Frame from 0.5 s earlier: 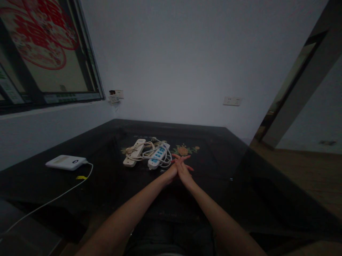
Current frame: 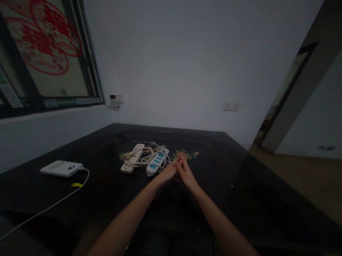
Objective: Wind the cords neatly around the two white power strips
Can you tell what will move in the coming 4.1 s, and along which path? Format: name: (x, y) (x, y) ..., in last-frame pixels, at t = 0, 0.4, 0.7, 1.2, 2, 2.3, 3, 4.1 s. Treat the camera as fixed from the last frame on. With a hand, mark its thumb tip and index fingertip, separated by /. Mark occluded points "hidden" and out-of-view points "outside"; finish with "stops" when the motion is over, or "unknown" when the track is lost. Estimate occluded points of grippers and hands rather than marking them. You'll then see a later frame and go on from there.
white power strip with blue sockets and cord: (158, 161) (158, 161) (157, 161) (157, 164) (184, 181) stops
left hand: (183, 161)/(186, 158) (153, 159)/(151, 167) (152, 165)/(145, 174) (153, 167)/(149, 172) (176, 189)/(176, 185) (172, 186)/(171, 184) (167, 180)/(166, 182) (172, 186)/(171, 187)
right hand: (176, 163)/(176, 155) (175, 157)/(174, 155) (169, 151)/(169, 149) (163, 149)/(164, 147) (197, 170)/(194, 165) (201, 174)/(197, 170) (205, 157)/(202, 159) (179, 151)/(179, 150)

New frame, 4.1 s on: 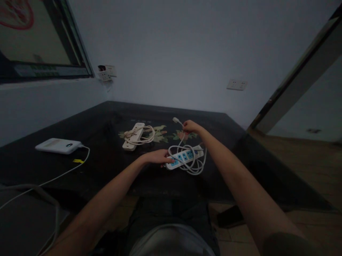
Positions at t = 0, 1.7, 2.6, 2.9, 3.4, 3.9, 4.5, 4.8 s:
white power strip with blue sockets and cord: (184, 157) (177, 133) (179, 147) (178, 147) (182, 146) (185, 146) (182, 147) (183, 148)
right hand: (180, 130)/(181, 130) (214, 127)/(212, 132) (209, 130)/(210, 128) (207, 132)/(206, 130) (208, 135)/(207, 133) (211, 137)/(209, 139) (204, 145)/(205, 148) (206, 143)/(206, 146)

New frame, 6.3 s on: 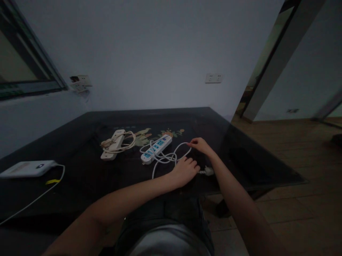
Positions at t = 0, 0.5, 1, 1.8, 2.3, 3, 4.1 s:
left hand: (195, 169)/(195, 170) (192, 198)/(194, 199) (113, 100)/(118, 101) (142, 51)/(142, 50) (149, 52)/(156, 55) (172, 104)/(174, 106) (173, 149)/(172, 153)
right hand: (187, 144)/(189, 146) (186, 143)/(189, 146) (187, 145)/(189, 148) (188, 146)/(190, 147) (178, 164)/(177, 158) (179, 160)/(177, 158) (178, 151)/(177, 151)

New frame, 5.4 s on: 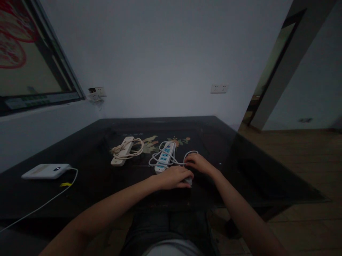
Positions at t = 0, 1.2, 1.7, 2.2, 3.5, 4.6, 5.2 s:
left hand: (191, 188)/(193, 180) (164, 142)/(163, 144) (175, 141)/(177, 141) (179, 140)/(183, 142) (187, 180)/(188, 181) (123, 143)/(120, 144) (92, 129)/(98, 124)
right hand: (186, 164)/(184, 164) (186, 164)/(184, 164) (186, 165)/(183, 164) (186, 164)/(182, 164) (185, 162)/(183, 161) (185, 155)/(186, 155) (186, 153)/(186, 155)

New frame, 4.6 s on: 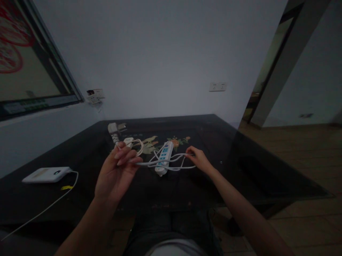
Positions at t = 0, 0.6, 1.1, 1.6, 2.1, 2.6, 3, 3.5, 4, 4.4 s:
white power strip with blue sockets and cord: (165, 157) (164, 157) (165, 158) (165, 159) (167, 156) (171, 159) (171, 160) (171, 160) (169, 161) (168, 163)
left hand: (121, 145)/(117, 145) (89, 131)/(95, 126) unknown
right hand: (185, 154)/(186, 154) (186, 153)/(187, 155) (185, 163)/(187, 166) (188, 161)/(189, 162) (156, 176)/(156, 165) (171, 178)/(167, 175) (171, 177)/(170, 160) (172, 175)/(172, 161) (173, 176)/(170, 162) (172, 178)/(170, 165)

